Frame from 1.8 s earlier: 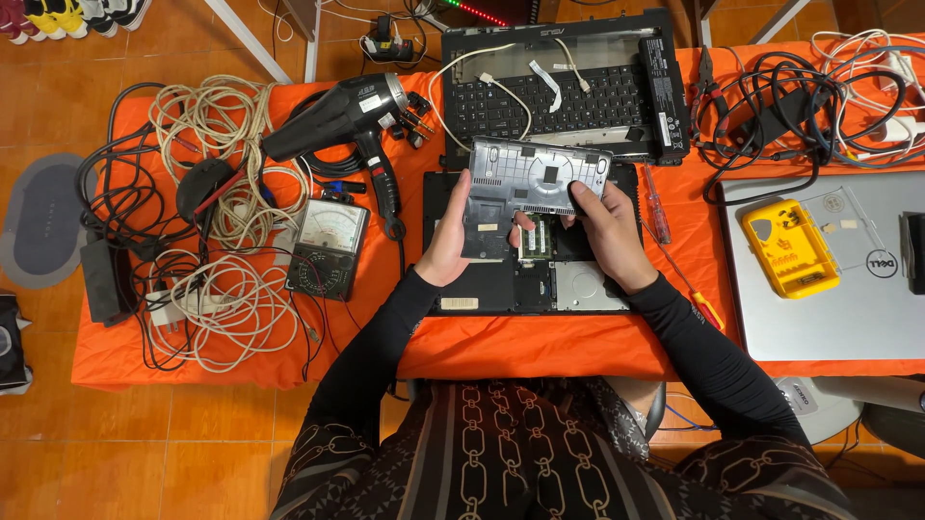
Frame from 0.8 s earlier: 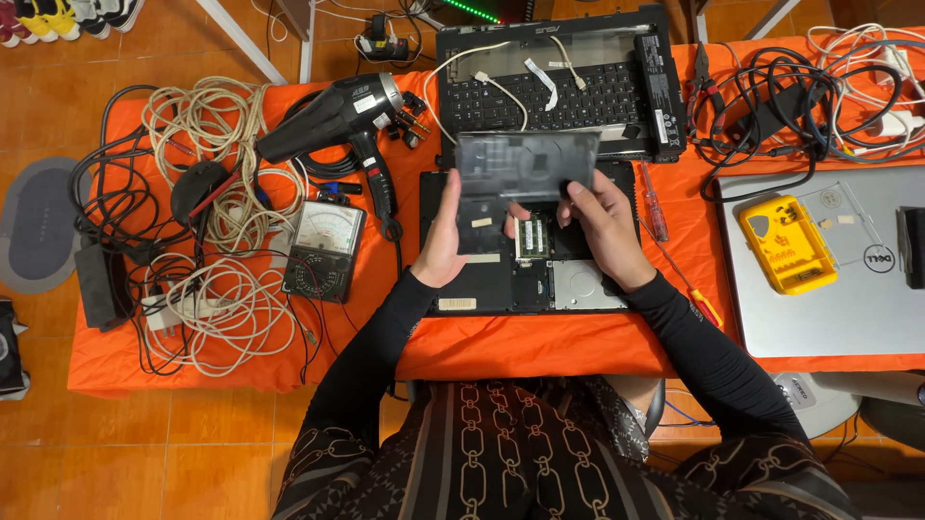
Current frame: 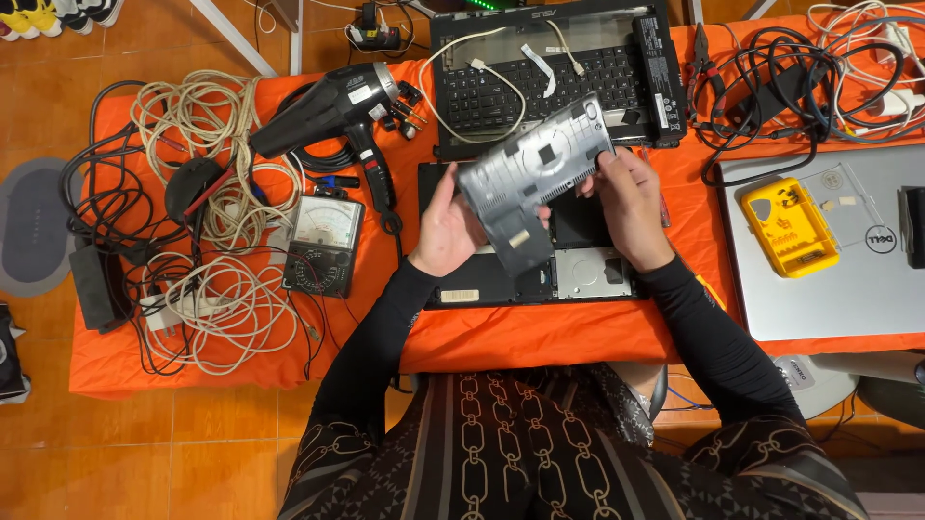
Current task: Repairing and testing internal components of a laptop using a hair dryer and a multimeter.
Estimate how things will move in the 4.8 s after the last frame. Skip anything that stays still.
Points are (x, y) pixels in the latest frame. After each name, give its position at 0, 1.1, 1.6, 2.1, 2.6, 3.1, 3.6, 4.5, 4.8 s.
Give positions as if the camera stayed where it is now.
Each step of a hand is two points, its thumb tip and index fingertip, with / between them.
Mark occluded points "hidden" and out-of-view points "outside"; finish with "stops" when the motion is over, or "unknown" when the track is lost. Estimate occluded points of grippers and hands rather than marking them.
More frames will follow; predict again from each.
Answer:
black L-shaped laptop access cover: (529, 173) (295, 141) (278, 140) (361, 125) (363, 126) (377, 127) stops
black hair dryer: (335, 105) (335, 105) (423, 41) (575, 93) (578, 101) (563, 109) (546, 114) stops
left hand: (452, 165)/(523, 166) (259, 168)/(280, 114) (248, 178)/(256, 122) (329, 148)/(367, 112) (335, 146)/(381, 119) (350, 146)/(396, 118) (354, 147)/(390, 119) (349, 149)/(387, 120) (346, 151)/(377, 121)
right hand: (608, 157)/(595, 174) (354, 141)/(350, 118) (443, 103)/(450, 94) (561, 152)/(560, 142) (557, 161)/(555, 151) (545, 163)/(546, 161) (533, 175)/(535, 169) stops

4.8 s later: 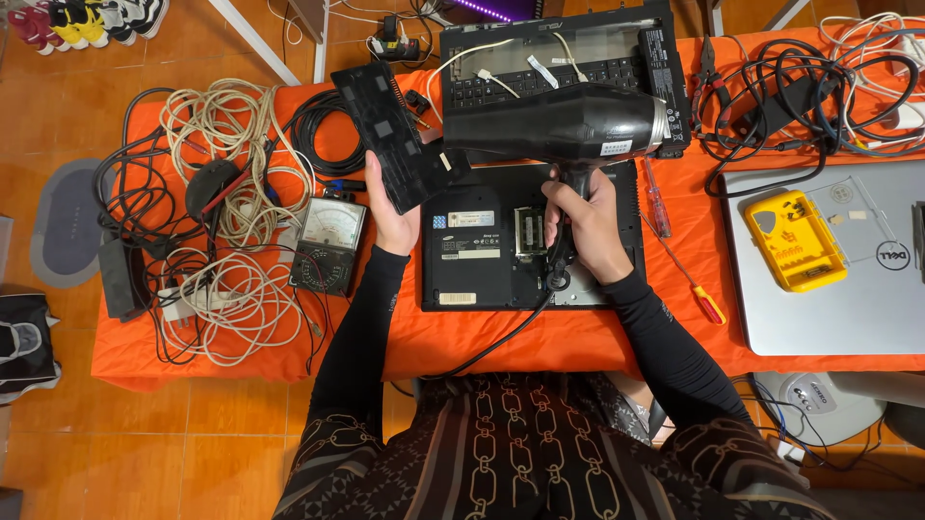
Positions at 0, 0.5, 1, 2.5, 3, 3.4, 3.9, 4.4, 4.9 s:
black L-shaped laptop access cover: (390, 137) (393, 139) (394, 139) (367, 130) stops
left hand: (365, 162)/(397, 133) (367, 161)/(399, 132) (369, 163)/(398, 135) (341, 158)/(384, 117) (343, 157)/(383, 115) unknown

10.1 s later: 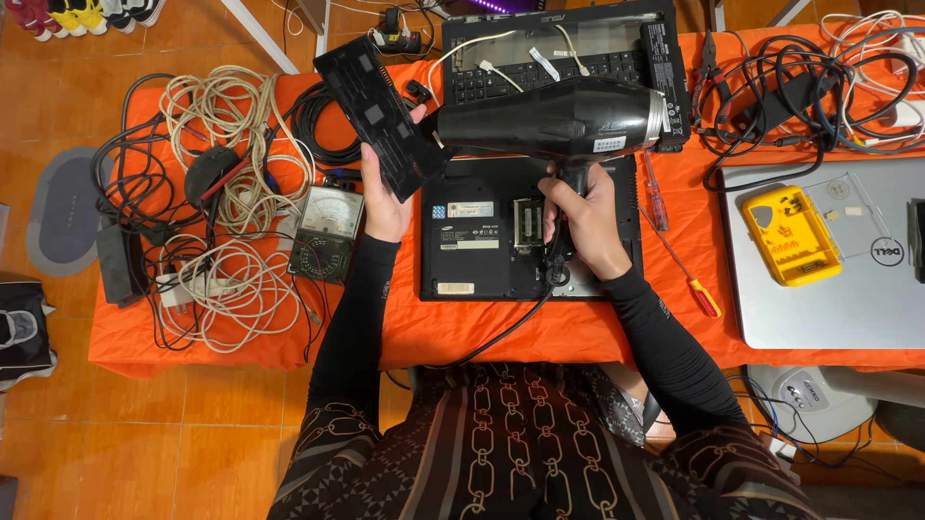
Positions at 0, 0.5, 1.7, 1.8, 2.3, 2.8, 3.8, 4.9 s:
left hand: (358, 145)/(393, 105) (359, 144)/(393, 105) (377, 147)/(400, 110) (382, 148)/(402, 110) (355, 146)/(384, 101) (347, 147)/(392, 107) (362, 146)/(387, 110) (359, 148)/(385, 106)
right hand: (546, 182)/(548, 174) (547, 182)/(549, 175) (556, 179)/(558, 171) (553, 179)/(555, 174) (539, 190)/(536, 192) (540, 189)/(538, 187) stops

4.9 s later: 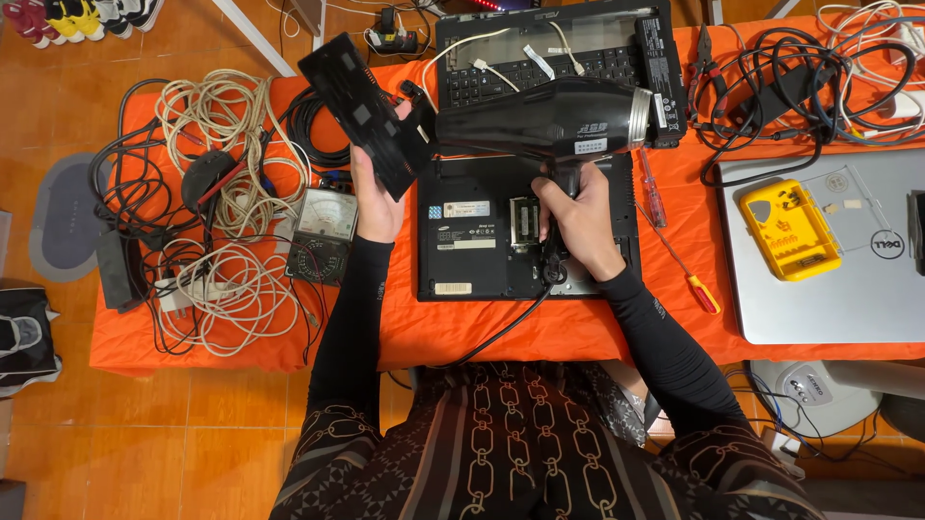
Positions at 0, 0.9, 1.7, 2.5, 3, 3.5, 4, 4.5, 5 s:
black L-shaped laptop access cover: (366, 118) (370, 120) (379, 122) (429, 142) (436, 145) (432, 133) (422, 126) (403, 119) (367, 124)
black hair dryer: (554, 120) (553, 119) (557, 121) (593, 113) (597, 115) (590, 117) (583, 119) (571, 121) (547, 129)
left hand: (354, 149)/(379, 105) (349, 148)/(399, 115) (355, 148)/(397, 113) (388, 151)/(444, 140) (416, 180)/(444, 134) (417, 180)/(436, 132) (415, 177)/(421, 129) (421, 173)/(408, 119) (417, 161)/(370, 94)
right hand: (537, 181)/(539, 179) (536, 181)/(537, 183) (537, 179)/(538, 186) (558, 171)/(557, 173) (559, 174)/(560, 173) (556, 174)/(555, 175) (553, 177)/(551, 179) (544, 183)/(539, 181) (533, 188)/(533, 199)

